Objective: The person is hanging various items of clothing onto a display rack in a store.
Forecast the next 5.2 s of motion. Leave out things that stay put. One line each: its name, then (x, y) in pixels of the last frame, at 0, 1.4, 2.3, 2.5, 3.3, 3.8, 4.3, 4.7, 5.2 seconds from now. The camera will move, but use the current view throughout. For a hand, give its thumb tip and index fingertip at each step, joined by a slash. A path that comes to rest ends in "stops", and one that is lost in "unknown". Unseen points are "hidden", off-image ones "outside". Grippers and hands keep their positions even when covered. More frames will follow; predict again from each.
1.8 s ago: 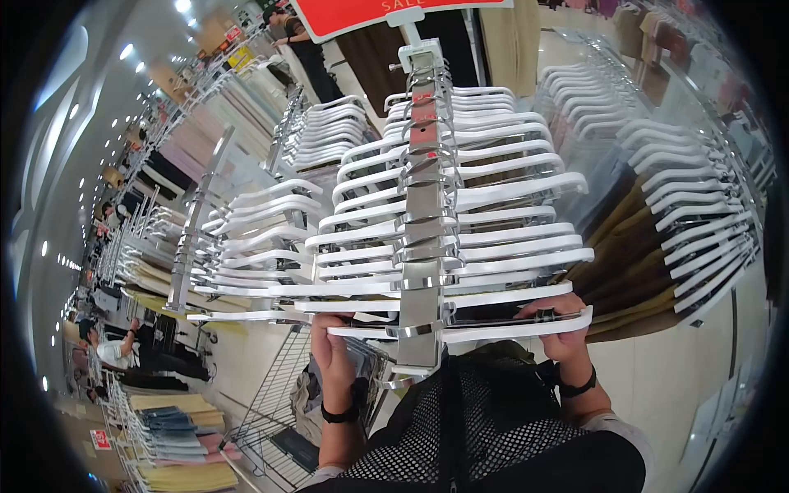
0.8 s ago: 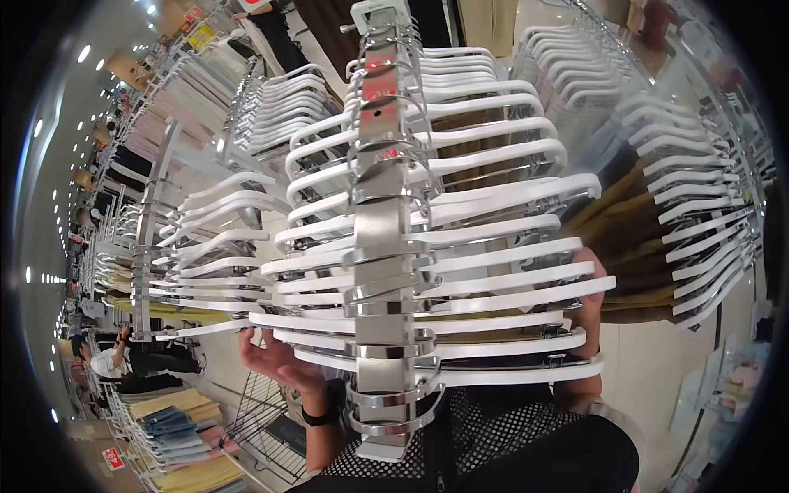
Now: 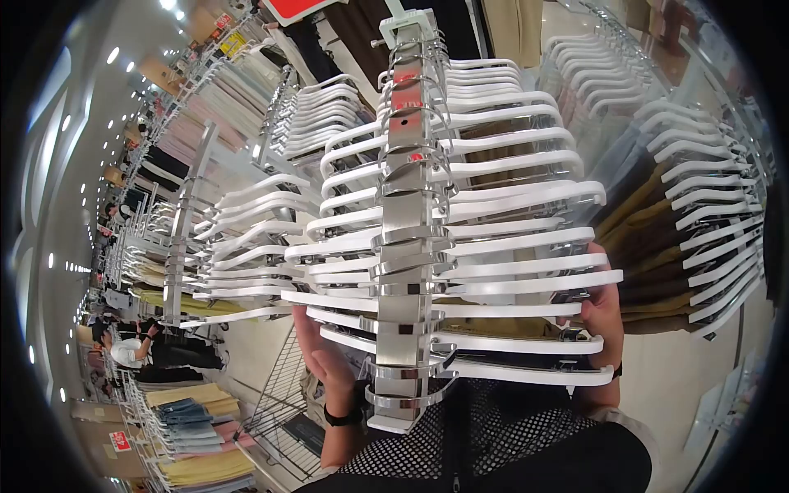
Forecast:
white clip hanger: (444, 290) (494, 329) (526, 405) (517, 395) (500, 455) (491, 479) (524, 450) outside outside
gray-purple trousers: hidden hidden (325, 378) (325, 378) (343, 362) (342, 360) (324, 488) outside outside
left hand: (314, 351)/(291, 301) (359, 339)/(322, 312) (331, 411)/(327, 400) (342, 420)/(335, 411) (342, 392)/(334, 387) (341, 389)/(343, 387) outside outside outside
right hand: (587, 313)/(570, 245) (549, 300)/(545, 289) (534, 384)/(532, 377) (527, 392)/(527, 387) (498, 473)/(505, 475) (525, 468)/(528, 472) (530, 417)/(542, 409) (484, 446)/(487, 440) (498, 467)/(495, 463)

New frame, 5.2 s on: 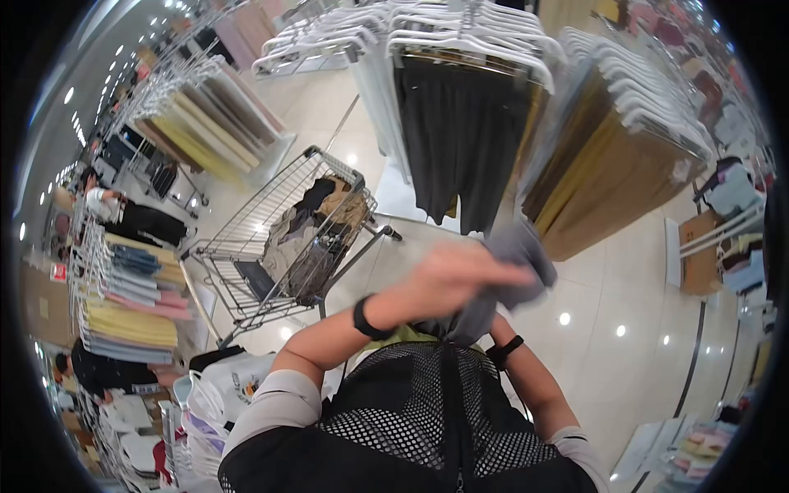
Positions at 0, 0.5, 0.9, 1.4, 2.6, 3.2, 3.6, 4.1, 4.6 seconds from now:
white clip hanger: (471, 341) (435, 319) (423, 287) (363, 276) (463, 236) (499, 264) (493, 252) (451, 226) (515, 277)
gray-purple trousers: (505, 274) (400, 253) (312, 216) (332, 230) (425, 216) (440, 227) (429, 227) (408, 205) (406, 216)
left hand: (461, 249)/(494, 240) (375, 223)/(395, 202) (319, 232)/(313, 202) (322, 199)/(328, 187) (393, 217)/(397, 209) (410, 205)/(404, 197) (392, 186)/(392, 177) (362, 175)/(350, 151) (329, 149)/(328, 138)
right hand: (452, 317)/(448, 315) (430, 326)/(427, 327) (420, 291)/(414, 289) (359, 283)/(358, 280) (459, 225)/(455, 230) (520, 273)/(516, 273) (526, 262)/(523, 262) (512, 256)/(511, 256) (537, 337)/(540, 336)

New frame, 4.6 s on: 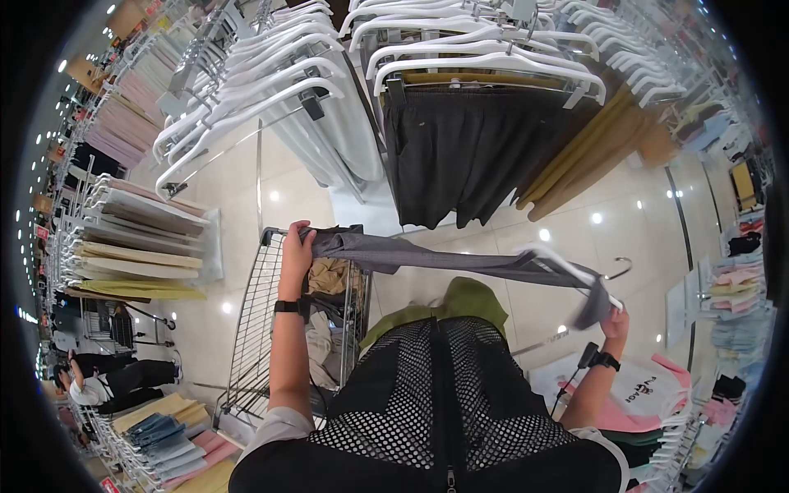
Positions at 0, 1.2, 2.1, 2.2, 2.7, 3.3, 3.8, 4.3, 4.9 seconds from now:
white clip hanger: (570, 269) (545, 253) (499, 222) (485, 219) (438, 247) (498, 228) (497, 204) (466, 218) (416, 234)
gray-purple trousers: (438, 260) (483, 232) (482, 236) (474, 236) (431, 269) (423, 249) (466, 229) (459, 253) (415, 277)
left hand: (311, 227)/(300, 215) (454, 221)/(437, 213) (456, 224)/(440, 206) (454, 220)/(445, 209) (429, 260)/(421, 246) (409, 222)/(404, 213) (455, 221)/(448, 212) (444, 229)/(430, 226) (402, 250)/(391, 243)
right hand: (614, 312)/(613, 308) (605, 248)/(600, 247) (543, 247)/(540, 238) (537, 245)/(538, 232) (441, 258)/(439, 238) (491, 228)/(493, 220) (492, 206)/(494, 199) (463, 223)/(466, 214) (438, 249)/(444, 225)

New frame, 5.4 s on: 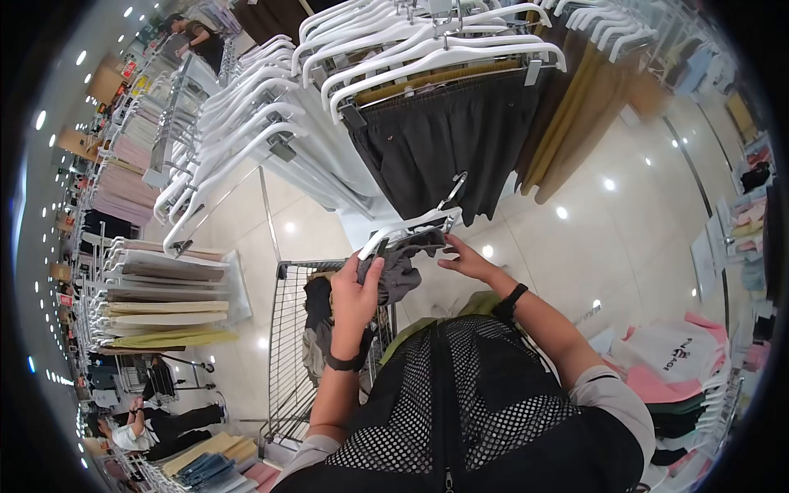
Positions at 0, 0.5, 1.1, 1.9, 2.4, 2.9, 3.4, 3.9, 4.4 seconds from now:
white clip hanger: (411, 226) (433, 189) (448, 190) (419, 259) (423, 264) (458, 241) (462, 227) (462, 217) (458, 184)
gray-purple trousers: (401, 265) (432, 245) (465, 227) (440, 279) (446, 294) (474, 264) (472, 240) (475, 236) (446, 227)
left hand: (379, 256)/(370, 247) (381, 243)/(375, 236) (401, 267)/(399, 265) (422, 268)/(414, 247) (423, 268)/(420, 260) (461, 251)/(453, 238) (460, 228)/(451, 209) (411, 297)/(418, 289) (363, 229)/(365, 226)
right hand: (437, 259)/(441, 232) (483, 200)/(478, 202) (510, 171)/(516, 172) (441, 269)/(443, 262) (454, 262)/(458, 255) (471, 237)/(476, 232) (473, 230)/(468, 216) (510, 192)/(506, 186) (555, 178)/(547, 167)

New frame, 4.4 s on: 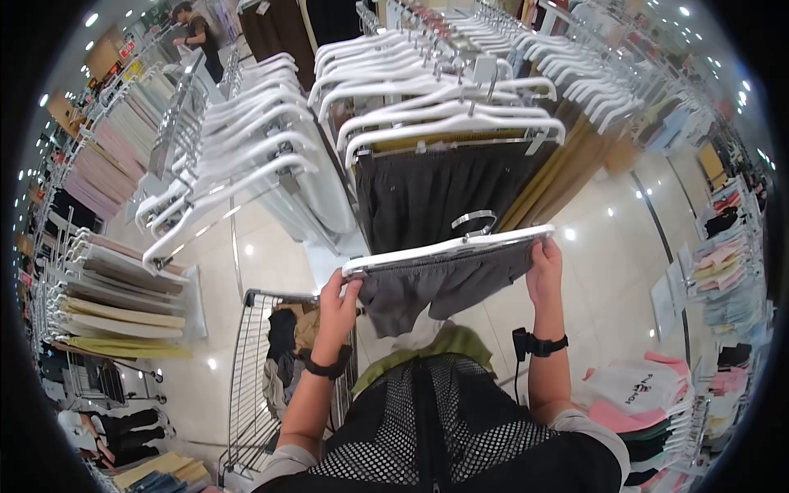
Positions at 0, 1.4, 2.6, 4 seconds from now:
white clip hanger: (450, 246) (472, 145) stops
gray-purple trousers: (438, 286) (426, 228) stops
white clip hanger: hidden (468, 95) (482, 126) (537, 263)
left hand: (356, 281)/(356, 277) (350, 191)/(317, 168) (367, 167)/(343, 157) (373, 308)/(361, 287)
right hand: (537, 245)/(529, 235) (566, 89)/(544, 79) (564, 108)/(550, 121) (561, 259)/(560, 269)

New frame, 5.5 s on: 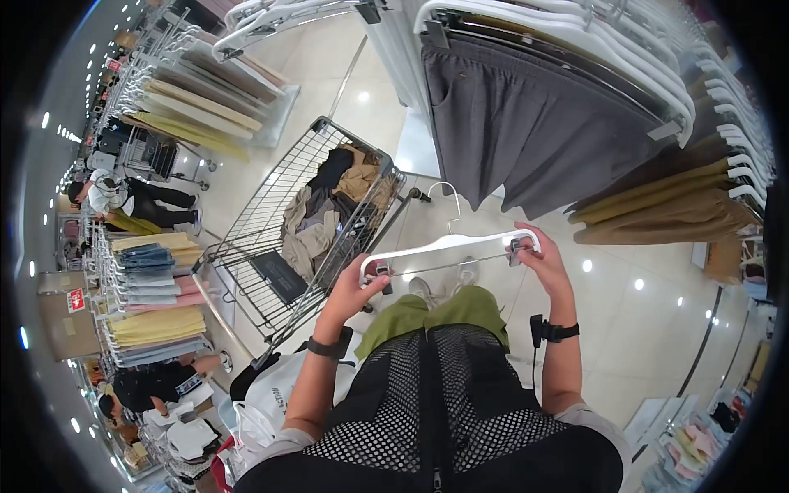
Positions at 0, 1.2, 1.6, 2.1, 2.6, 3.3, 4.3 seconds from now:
white clip hanger: (451, 244) (426, 173) (438, 200) (449, 182) (440, 223) (448, 322) (553, 292)
beige trousers: (308, 234) (308, 234) (317, 233) (358, 164) (475, 275) (438, 327) (504, 267)
left hand: (388, 275)/(382, 259) (290, 232)/(291, 227) (311, 253)/(310, 255) (317, 223)/(335, 210) (377, 272)/(394, 253) (468, 439)/(492, 435) (469, 227)/(488, 202)
right hand: (520, 249)/(520, 225) (450, 151)/(449, 165) (450, 198)/(457, 209) (499, 274)/(502, 267) (500, 351)/(501, 340) (473, 428)/(472, 415) (549, 293)/(549, 289)

